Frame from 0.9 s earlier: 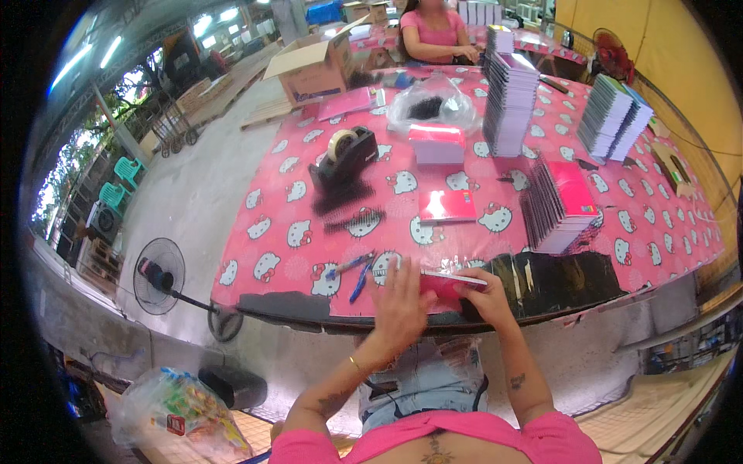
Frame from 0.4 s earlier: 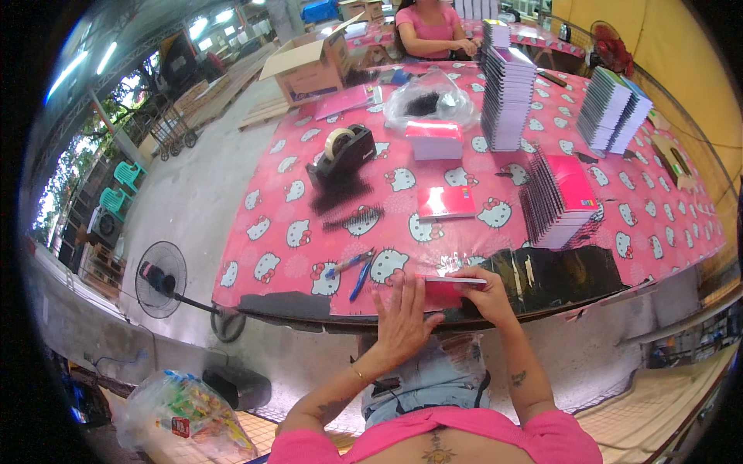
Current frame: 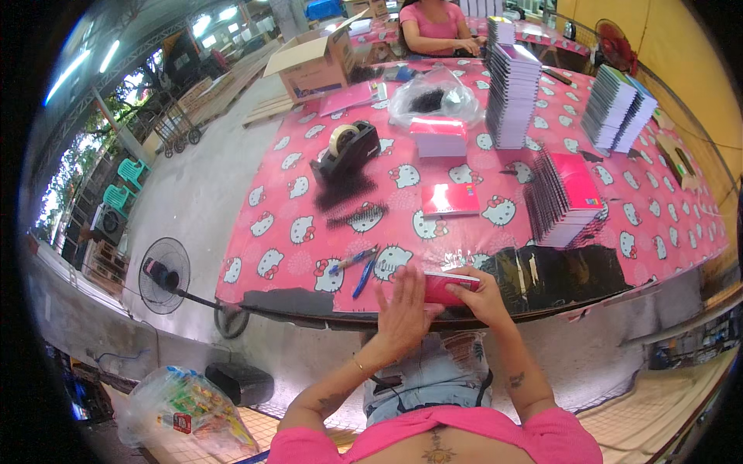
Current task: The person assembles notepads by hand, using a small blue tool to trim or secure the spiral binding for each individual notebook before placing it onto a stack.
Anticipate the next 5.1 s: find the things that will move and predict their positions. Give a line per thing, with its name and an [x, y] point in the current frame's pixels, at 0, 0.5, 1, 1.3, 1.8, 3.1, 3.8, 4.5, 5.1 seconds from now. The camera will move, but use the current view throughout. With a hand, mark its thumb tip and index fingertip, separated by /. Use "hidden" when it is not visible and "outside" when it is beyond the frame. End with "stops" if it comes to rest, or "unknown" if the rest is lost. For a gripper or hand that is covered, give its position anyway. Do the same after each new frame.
pink spiral notebook: [441, 289] [439, 287] [438, 293] [436, 293] [425, 293] [436, 293] [436, 291] [440, 289] [427, 292]
left hand: [439, 306]/[417, 272] [430, 290]/[414, 258] [419, 285]/[417, 265] [420, 284]/[418, 272] [415, 286]/[414, 275] [421, 287]/[420, 275] [424, 289]/[421, 275] [451, 338]/[440, 296] [449, 332]/[448, 293]
right hand: [448, 289]/[446, 276] [445, 288]/[444, 276] [444, 293]/[442, 282] [444, 292]/[441, 280] [425, 291]/[428, 273] [448, 296]/[441, 283] [447, 298]/[440, 282] [453, 293]/[445, 278] [445, 300]/[435, 281]

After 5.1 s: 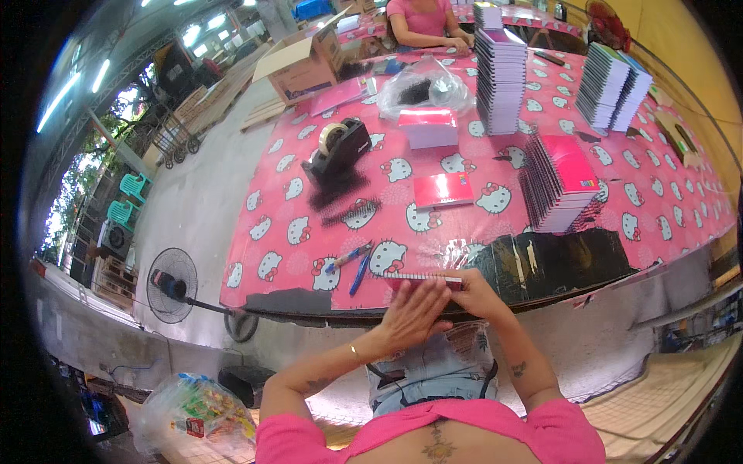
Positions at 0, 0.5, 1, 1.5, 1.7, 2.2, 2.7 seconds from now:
pink spiral notebook: [424, 285] [424, 281] [439, 284] [440, 284] [444, 283] [501, 232] [568, 158]
left hand: [449, 324]/[445, 285] [456, 315]/[449, 275] [447, 279]/[445, 268] [444, 283]/[439, 268] [444, 284]/[442, 271] [473, 218]/[473, 201] [443, 207]/[443, 195]
right hand: [443, 292]/[431, 274] [444, 295]/[435, 276] [465, 272]/[460, 265] [462, 277]/[461, 272] [460, 272]/[463, 268] [517, 235]/[530, 191] [576, 156]/[576, 137]

